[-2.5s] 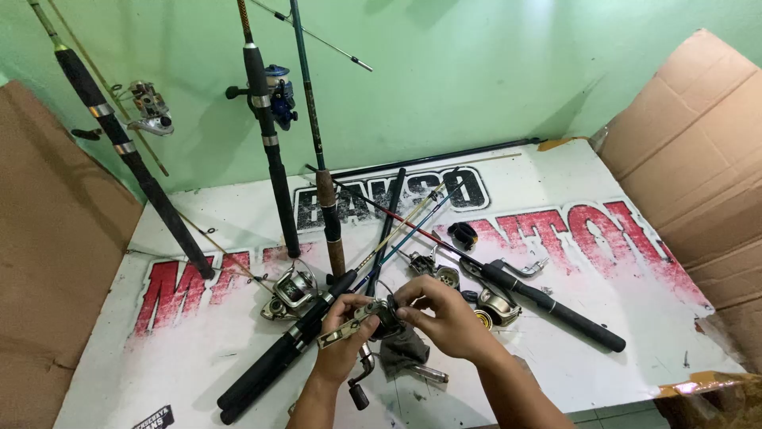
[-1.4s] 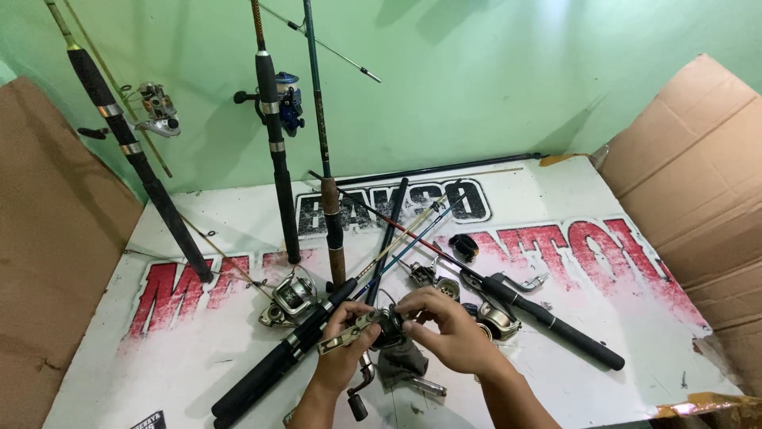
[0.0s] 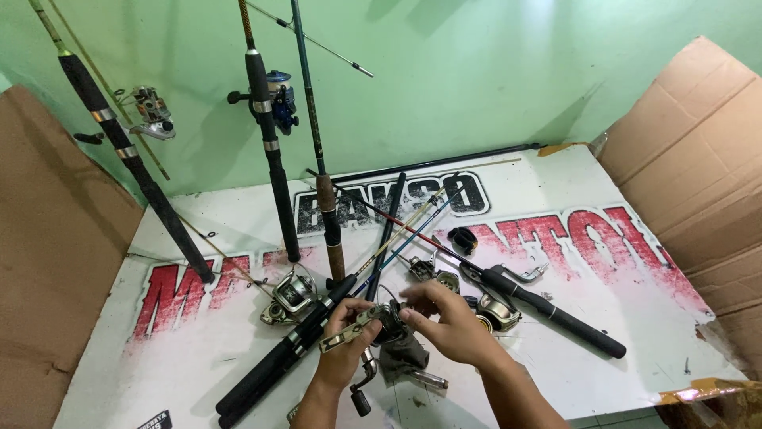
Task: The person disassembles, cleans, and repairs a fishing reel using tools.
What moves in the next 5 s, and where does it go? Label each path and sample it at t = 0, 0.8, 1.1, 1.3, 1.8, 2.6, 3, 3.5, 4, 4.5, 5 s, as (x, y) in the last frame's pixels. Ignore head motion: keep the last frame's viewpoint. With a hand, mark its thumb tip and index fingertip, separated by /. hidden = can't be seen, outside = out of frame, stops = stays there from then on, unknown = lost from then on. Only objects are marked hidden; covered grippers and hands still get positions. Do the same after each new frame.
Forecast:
silver spinning reel with crank handle: (374, 325) (372, 326) (373, 328) (371, 328) (371, 327) (372, 329) (370, 330) (352, 328) (347, 331) (356, 338) (355, 337)
black and silver reel spool: (391, 323) (389, 322) (391, 322) (389, 323) (389, 322) (389, 324) (388, 325) (370, 320) (361, 321) (375, 328) (418, 282)
small black drag knob: (402, 317) (401, 317) (403, 315) (402, 318) (402, 316) (401, 316) (401, 318) (428, 295) (423, 313) (420, 314) (417, 315)
left hand: (377, 323)/(372, 308) (374, 322)/(370, 308) (377, 326)/(371, 310) (376, 325)/(370, 311) (374, 326)/(369, 311) (377, 328)/(370, 312) (373, 327)/(369, 313) (350, 322)/(348, 311) (341, 337)/(348, 308) (360, 340)/(351, 314) (366, 342)/(356, 321)
right hand: (403, 315)/(404, 299) (406, 328)/(395, 309) (404, 321)/(400, 299) (409, 330)/(397, 310) (403, 328)/(396, 306) (402, 320)/(399, 309) (405, 332)/(394, 312) (429, 305)/(427, 287) (414, 313)/(420, 305) (404, 321)/(401, 297) (420, 292)/(426, 262)

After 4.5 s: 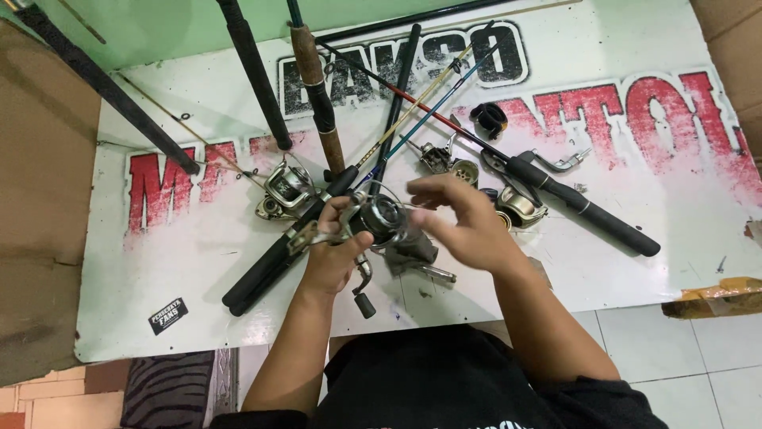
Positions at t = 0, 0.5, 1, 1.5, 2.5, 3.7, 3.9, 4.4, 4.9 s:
silver spinning reel with crank handle: (361, 229) (360, 227) (352, 220) (358, 222) (346, 210) (327, 214) (310, 214) (312, 209) (332, 211)
black and silver reel spool: (382, 218) (437, 169) (420, 182) stops
metal screwdriver: (433, 272) (433, 272) (433, 272) (433, 272) (433, 272) (433, 272) (433, 272) (435, 260) (436, 249)
left hand: (364, 233)/(354, 201) (372, 234)/(362, 208) (354, 224)/(350, 204) (355, 212)/(356, 200) (314, 200)/(341, 190) (293, 208)/(321, 199) (274, 210)/(300, 199) (286, 215)/(303, 199) (309, 204)/(332, 194)
right hand: (416, 217)/(413, 188) (438, 183)/(449, 143) (413, 198)/(418, 171) (389, 230)/(388, 211) (501, 188)/(510, 177) (481, 204)/(486, 193) (485, 200)/(488, 190) (423, 266)/(428, 243) (441, 257)/(424, 224)

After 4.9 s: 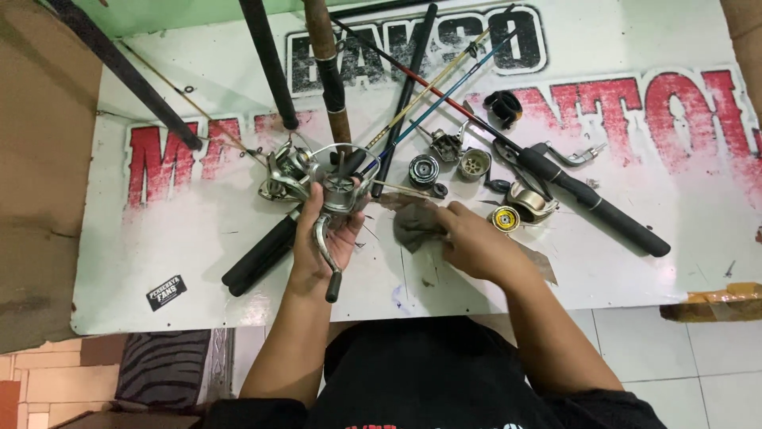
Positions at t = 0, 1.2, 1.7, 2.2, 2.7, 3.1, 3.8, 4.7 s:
metal screwdriver: (443, 238) (412, 211) (415, 211) (413, 209) (409, 212) stops
left hand: (313, 187)/(337, 178) (312, 172)/(335, 170) (316, 176)/(334, 163) (321, 173)/(332, 157) (313, 174)/(346, 160) (312, 172)/(334, 160) (318, 178)/(330, 165) (321, 176)/(334, 162)
right hand: (446, 246)/(431, 211) (417, 227)/(416, 207) (425, 217)/(420, 205) (418, 221)/(410, 207) (421, 218)/(412, 224) (415, 228)/(403, 222) (416, 225)/(398, 228) (415, 229)/(407, 207)

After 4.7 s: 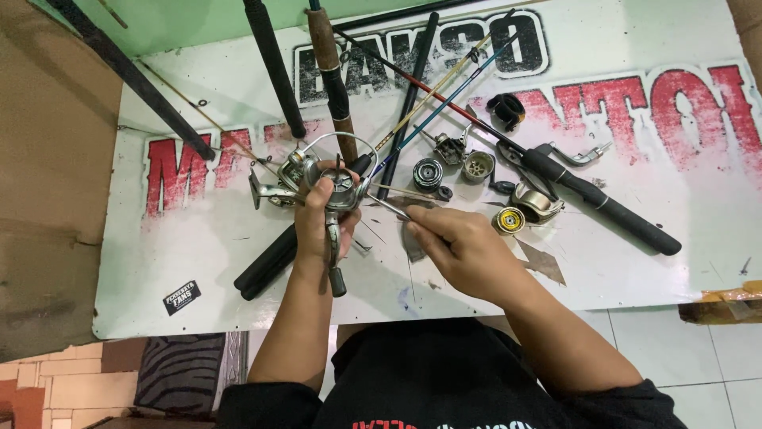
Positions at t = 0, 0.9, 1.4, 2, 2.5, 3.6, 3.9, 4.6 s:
silver spinning reel with crank handle: (338, 193) (357, 185) (363, 189) (347, 184) (340, 189) (344, 186) stops
metal screwdriver: (402, 214) (400, 166) (407, 166) (408, 203) stops
left hand: (323, 181)/(336, 168) (307, 182)/(349, 158) (342, 174)/(375, 164) (327, 171)/(342, 159) (329, 173)/(334, 162) (338, 171)/(336, 157) (342, 174)/(346, 162) (342, 172)/(344, 161)
right hand: (414, 230)/(406, 209) (398, 185)/(393, 174) (411, 180)/(404, 169) (419, 216)/(411, 202) (422, 215)/(408, 224) (419, 204)/(399, 223) (412, 217)/(410, 223) (407, 215)/(387, 209)

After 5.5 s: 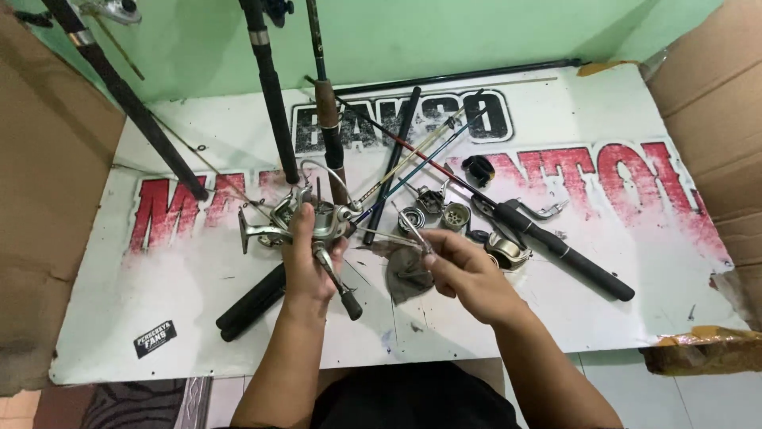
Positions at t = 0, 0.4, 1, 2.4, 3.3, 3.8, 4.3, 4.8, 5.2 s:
silver spinning reel with crank handle: (319, 224) (328, 221) (332, 223) (339, 227) (343, 236) (349, 237) stops
metal screwdriver: (416, 234) (399, 239) (398, 243) (403, 244) (414, 224) (424, 221) (419, 220) (416, 219) (413, 227)
left hand: (302, 206)/(317, 205) (315, 208)/(322, 201) (328, 212)/(330, 201) (335, 215)/(336, 204) (352, 227)/(342, 213) (358, 233)/(345, 217) (351, 228)/(347, 215) stops
right hand: (429, 257)/(418, 236) (417, 255)/(404, 243) (414, 256)/(400, 252) (406, 255)/(404, 248) (391, 227)/(385, 235) (398, 228)/(395, 233) (391, 234)/(390, 235) (392, 226)/(389, 236) (388, 236)/(392, 243)

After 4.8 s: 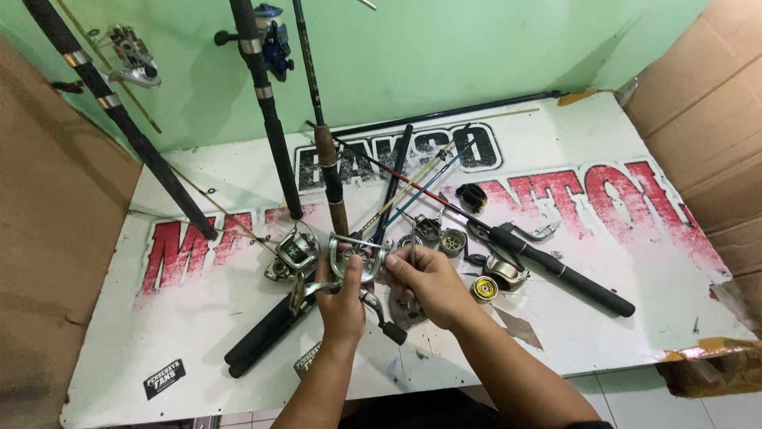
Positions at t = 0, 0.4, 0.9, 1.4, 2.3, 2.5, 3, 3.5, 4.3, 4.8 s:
silver spinning reel with crank handle: (351, 265) (354, 268) (352, 271) (353, 270) (353, 272) (355, 273) (359, 274) (357, 276) (336, 266) (334, 266)
metal screwdriver: (413, 250) (411, 259) (434, 265) (429, 267) (419, 269) (418, 268) (416, 261) (416, 260) (415, 255) (396, 271)
left hand: (354, 261)/(350, 251) (351, 260)/(351, 254) (340, 256)/(350, 253) (345, 257)/(350, 254) (353, 262)/(350, 254) (355, 265)/(349, 254) (364, 269)/(353, 256) (368, 275)/(352, 258) (325, 255)/(329, 250) (321, 253)/(327, 247)
right hand: (391, 258)/(389, 268) (388, 268)/(393, 274) (397, 270)/(411, 268) (388, 268)/(388, 256) (389, 263)/(395, 258) (391, 261)/(400, 264) (401, 261)/(400, 275) (402, 262)/(401, 277) (411, 271)/(401, 242) (411, 291)/(401, 264)

